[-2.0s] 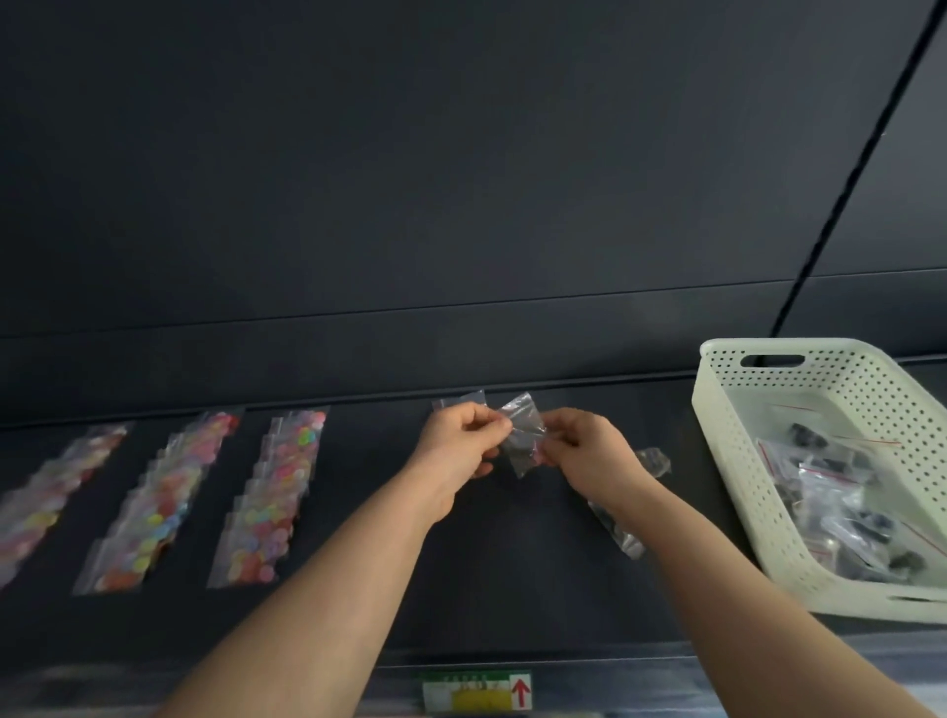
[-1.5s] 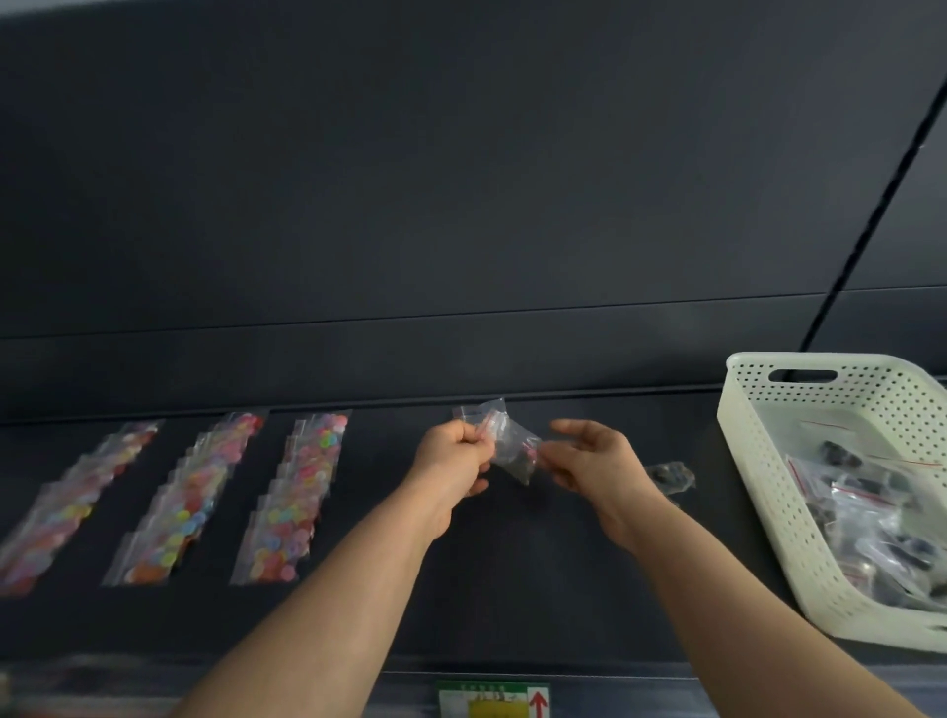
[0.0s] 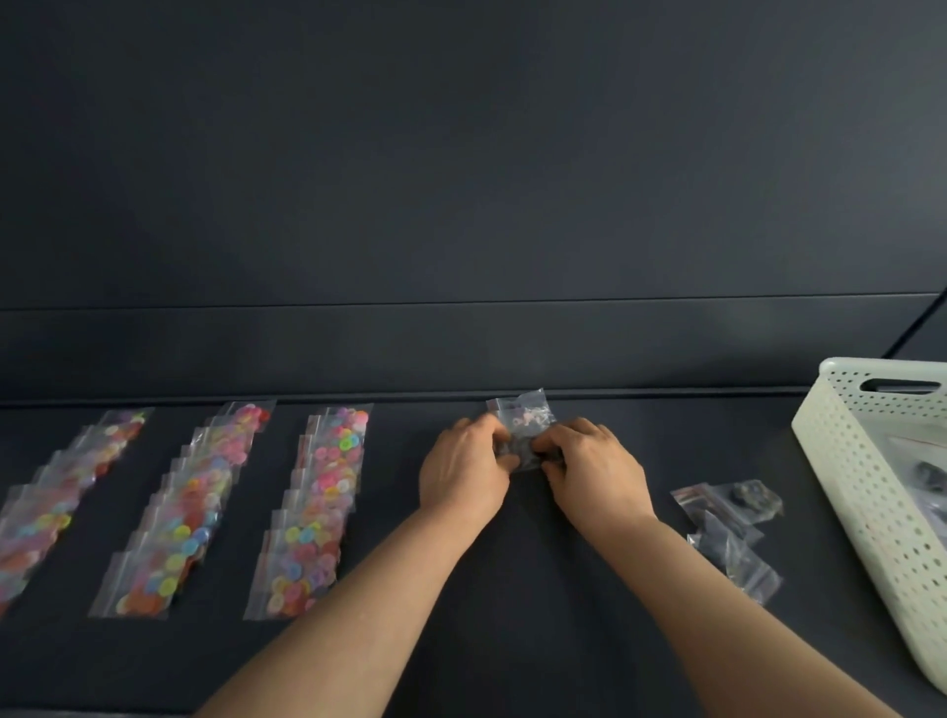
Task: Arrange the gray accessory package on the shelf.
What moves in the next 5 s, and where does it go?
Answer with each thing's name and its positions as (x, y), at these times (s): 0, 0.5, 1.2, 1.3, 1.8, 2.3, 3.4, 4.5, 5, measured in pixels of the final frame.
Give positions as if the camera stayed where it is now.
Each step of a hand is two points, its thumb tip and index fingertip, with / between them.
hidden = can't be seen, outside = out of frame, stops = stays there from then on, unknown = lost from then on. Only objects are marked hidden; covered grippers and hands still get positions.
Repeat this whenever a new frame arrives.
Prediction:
small clear accessory bag: (710, 508) (710, 508) (740, 459) (732, 456) (672, 492) (539, 478) (561, 494) stops
small clear accessory bag: (755, 499) (755, 499) (755, 499) (755, 499) (755, 499) (755, 499) (756, 498) (683, 444) (677, 465)
left hand: (513, 448)/(507, 429) (638, 484)/(631, 471) (677, 426)/(683, 443) (663, 421)/(675, 434) (613, 445)/(619, 452) (514, 465)/(498, 455) (748, 481)/(687, 455) (646, 423)/(658, 424) (633, 441)/(648, 445)
right hand: (548, 449)/(533, 431) (726, 494)/(704, 453) (721, 490)/(749, 422) (707, 485)/(716, 432) (672, 470)/(662, 473) (567, 468)/(565, 434) (779, 539)/(764, 526) (698, 489)/(697, 464) (697, 468)/(693, 456)

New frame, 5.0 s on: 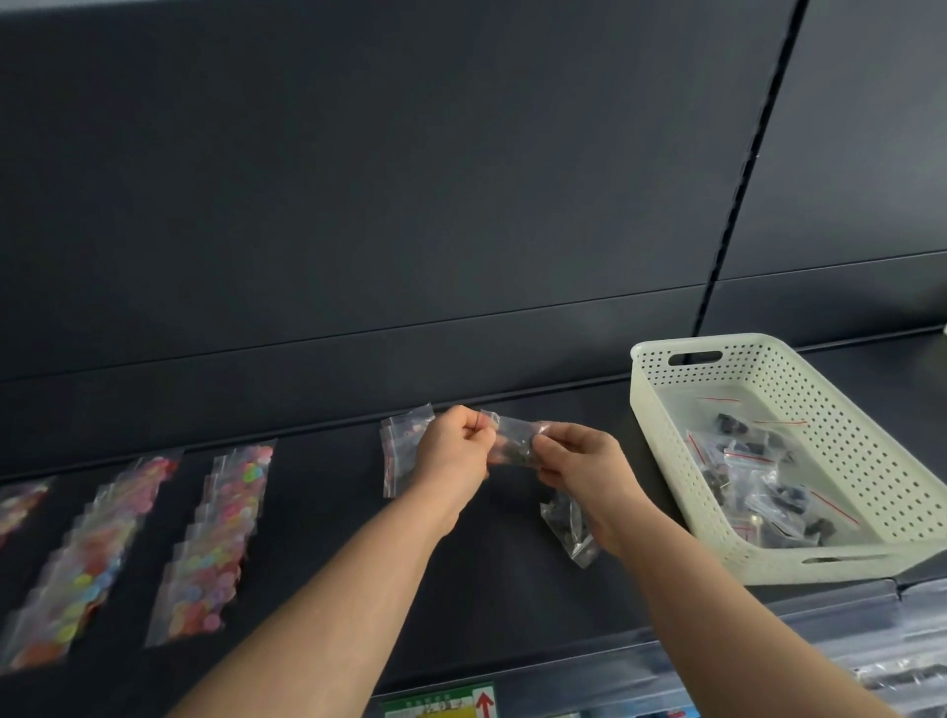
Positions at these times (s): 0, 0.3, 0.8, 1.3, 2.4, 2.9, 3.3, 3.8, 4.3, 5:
small clear accessory bag: (513, 440) (454, 488) (415, 493) (411, 492) (409, 491) hidden hidden hidden hidden hidden
small clear accessory bag: (571, 530) (571, 530) (571, 530) (571, 530) (537, 475) (515, 451) (486, 445) (416, 516) stops
left hand: (482, 428)/(493, 429) (438, 484)/(428, 476) (400, 483)/(377, 467) (405, 485)/(398, 480) (527, 442)/(533, 444) (485, 438)/(490, 449) (452, 426)/(459, 440) (383, 507)/(385, 521) (391, 512)/(383, 507) (635, 416)/(642, 402)
right hand: (532, 441)/(528, 432) (463, 487)/(480, 449) (420, 491)/(426, 468) (426, 481)/(427, 472) (559, 461)/(555, 470) (520, 473)/(519, 462) (492, 477)/(506, 446) (444, 500)/(449, 477) (428, 507)/(423, 488) (741, 429)/(705, 408)

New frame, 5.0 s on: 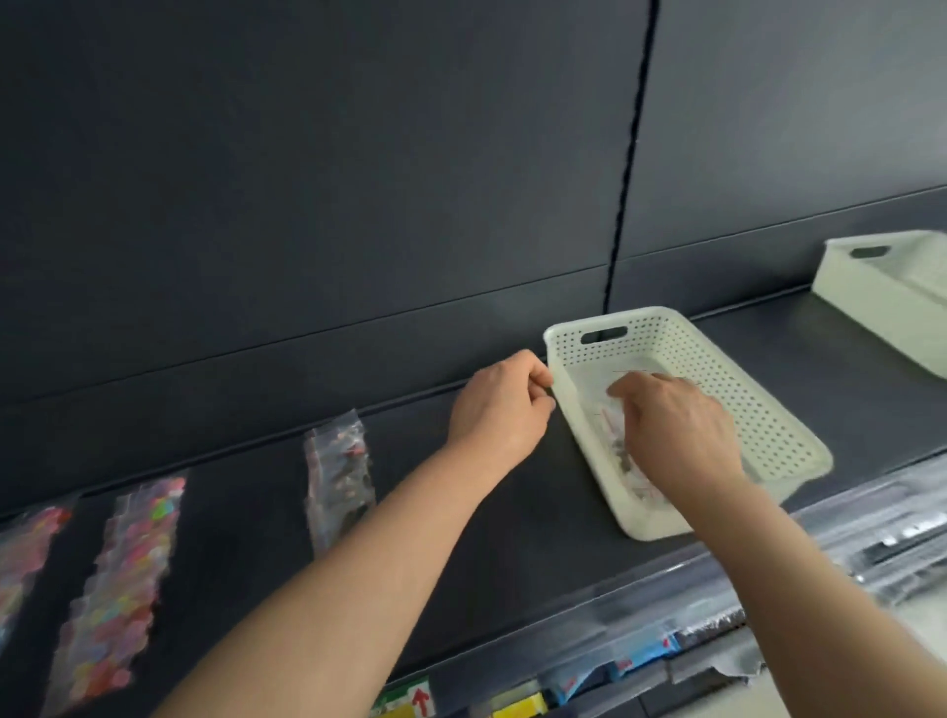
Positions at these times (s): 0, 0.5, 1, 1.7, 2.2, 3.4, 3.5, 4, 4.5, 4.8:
bunch of clear accessory bags: hidden (681, 448) (654, 397) (487, 473) (510, 445) hidden hidden hidden hidden hidden
clear bag of gold metal pieces: hidden hidden hidden hidden (444, 520) (339, 564) (338, 554) (335, 545) (339, 544) (353, 543)
left hand: (547, 397)/(552, 383) (654, 485)/(675, 439) (632, 393)/(636, 378) (478, 501)/(491, 430) (446, 498)/(418, 489) (326, 549)/(312, 535) (330, 536)/(307, 520) (306, 508)/(299, 503) (293, 500)/(306, 479) (391, 470)/(400, 462)
right hand: (641, 397)/(611, 381) (747, 414)/(718, 370) (730, 383)/(700, 349) (518, 463)/(502, 423) (496, 481)/(483, 449) (366, 543)/(372, 510) (362, 528)/(373, 488) (370, 513)/(368, 490) (374, 496)/(367, 464) (456, 473)/(446, 454)

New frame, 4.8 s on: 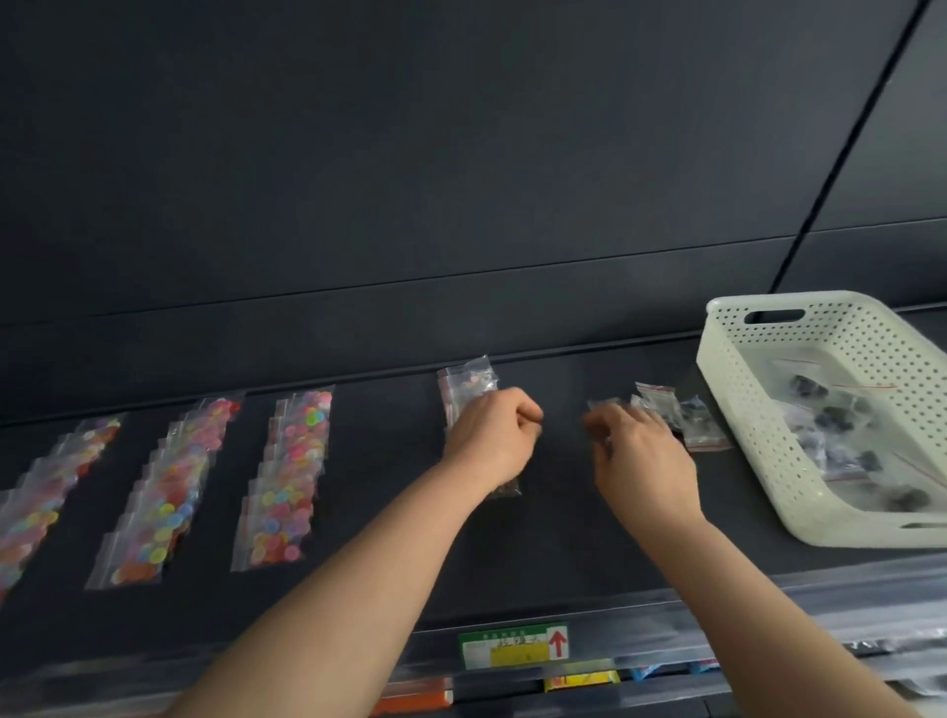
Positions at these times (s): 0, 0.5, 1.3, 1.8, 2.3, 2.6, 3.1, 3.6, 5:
small clear accessory bag: (660, 454) (662, 453) (667, 417) (582, 436) (489, 504) (489, 499) (481, 501) (474, 502) hidden
small clear accessory bag: (613, 420) (613, 420) (613, 420) (613, 420) (613, 420) (613, 420) (613, 420) (613, 415) (572, 472)
left hand: (534, 420)/(543, 414) (648, 437)/(640, 427) (640, 402)/(650, 408) (553, 428)/(561, 430) (468, 510)/(460, 510) (475, 505)/(438, 489) (522, 448)/(502, 418) (631, 422)/(578, 403) (551, 454)/(570, 453)
right hand: (602, 435)/(590, 414) (710, 444)/(731, 383) (679, 444)/(677, 405) (611, 437)/(599, 450) (509, 486)/(520, 466) (512, 503)/(517, 484) (584, 474)/(569, 452) (670, 470)/(676, 454) (592, 476)/(599, 436)

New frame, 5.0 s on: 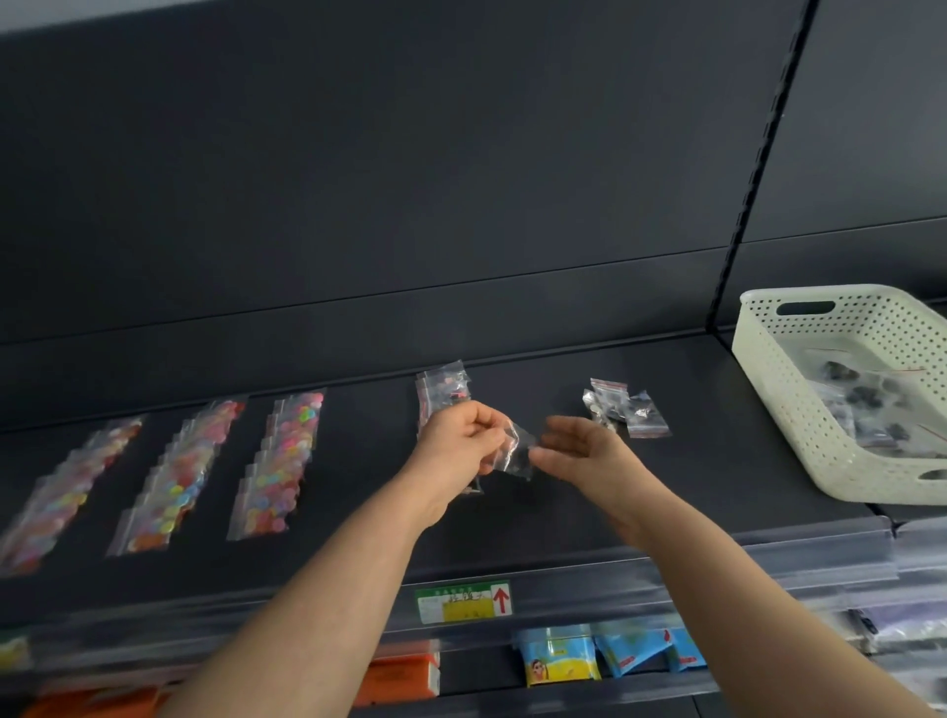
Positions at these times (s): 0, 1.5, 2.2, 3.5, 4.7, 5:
small clear accessory bag: (513, 452) (430, 492) (430, 492) hidden hidden hidden
clear bag of silver metal pieces: (596, 406) (596, 406) (588, 397) (558, 455) (448, 523) (452, 527)
left hand: (494, 435)/(509, 433) (524, 434)/(518, 430) (576, 398)/(575, 400) (530, 429)/(555, 421) (434, 510)/(406, 490) (478, 465)/(469, 462)
right hand: (526, 452)/(539, 421) (593, 448)/(577, 445) (610, 418)/(611, 406) (573, 441)/(563, 429) (474, 511)/(474, 505) (556, 459)/(547, 458)

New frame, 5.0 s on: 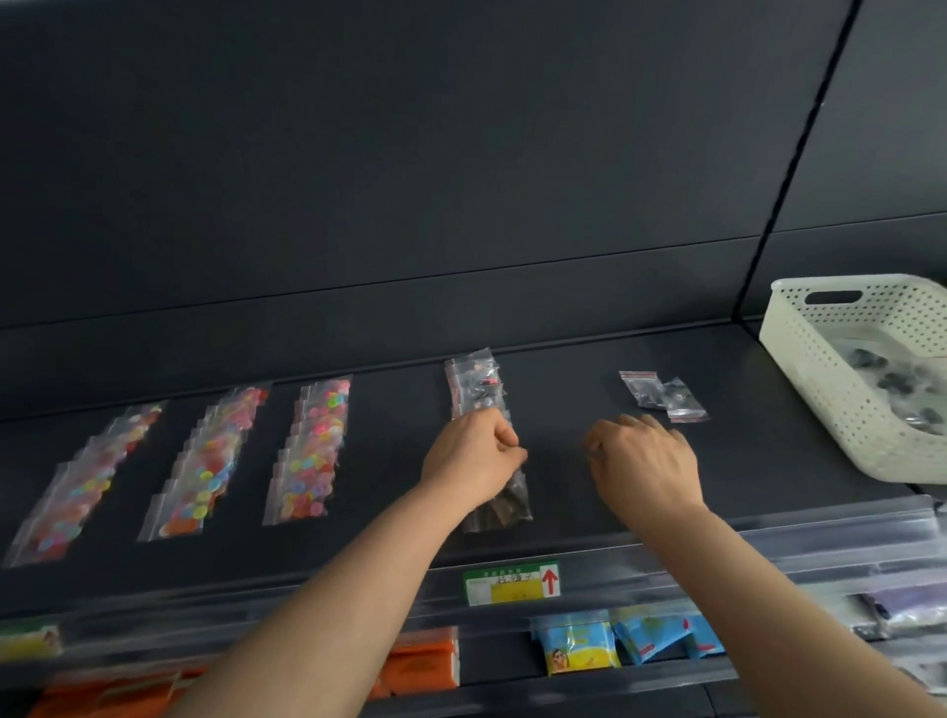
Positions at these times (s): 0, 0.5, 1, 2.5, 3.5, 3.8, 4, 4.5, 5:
small clear accessory bag: (642, 388) (643, 393) (620, 346) (581, 344) stops
small clear accessory bag: (684, 401) (684, 401) (684, 401) (681, 400) (633, 362) (626, 360) (622, 366) (591, 369) (585, 364)
left hand: (524, 447)/(515, 444) (639, 362)/(615, 365) (602, 333)/(607, 339) (675, 380)/(658, 377) (615, 368)/(621, 366) (609, 361)/(618, 361) (604, 365)/(611, 366) (579, 375)/(576, 373) (571, 351)/(556, 345)
right hand: (602, 441)/(591, 440) (686, 403)/(669, 396) (625, 356)/(634, 348) (691, 405)/(705, 372) (657, 354)/(658, 366) (648, 357)/(641, 360) (644, 384)/(638, 363) (609, 355)/(617, 346) (613, 344)/(608, 343)

